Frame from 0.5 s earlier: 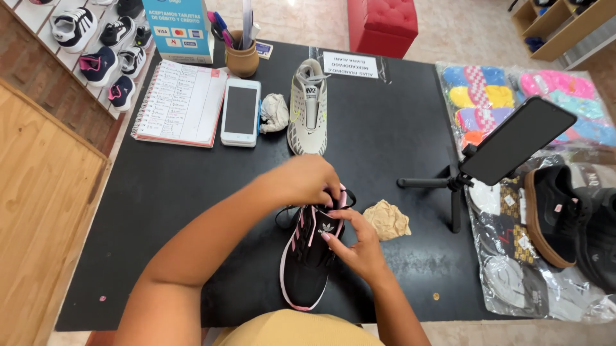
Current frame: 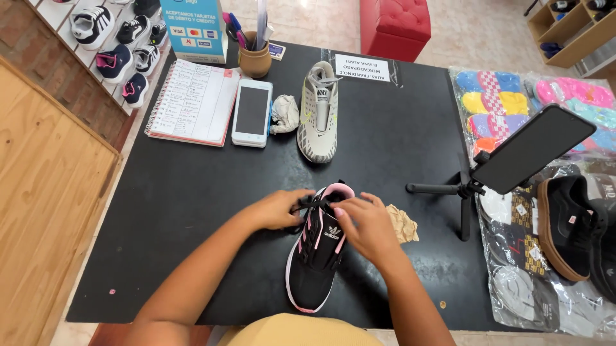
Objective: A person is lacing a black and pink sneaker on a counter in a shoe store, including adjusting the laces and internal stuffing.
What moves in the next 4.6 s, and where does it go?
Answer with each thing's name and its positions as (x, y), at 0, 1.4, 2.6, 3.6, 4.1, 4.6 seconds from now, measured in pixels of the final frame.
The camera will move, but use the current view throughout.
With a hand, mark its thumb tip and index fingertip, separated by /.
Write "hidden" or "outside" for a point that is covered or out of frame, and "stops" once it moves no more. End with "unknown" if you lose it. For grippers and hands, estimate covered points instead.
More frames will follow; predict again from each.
crumpled brown paper stuffing: (402, 225) (402, 225) (402, 225) (389, 221) (364, 203) (371, 242)
left hand: (301, 218)/(312, 194) (325, 181)/(326, 173) (325, 202)/(327, 199) (343, 253)/(328, 230) (335, 245)/(333, 222) (318, 270)/(312, 209)
right hand: (337, 213)/(333, 210) (314, 230)/(331, 218) (342, 216)/(330, 207) (386, 241)/(391, 208) (366, 227)/(376, 198) (372, 249)/(376, 240)

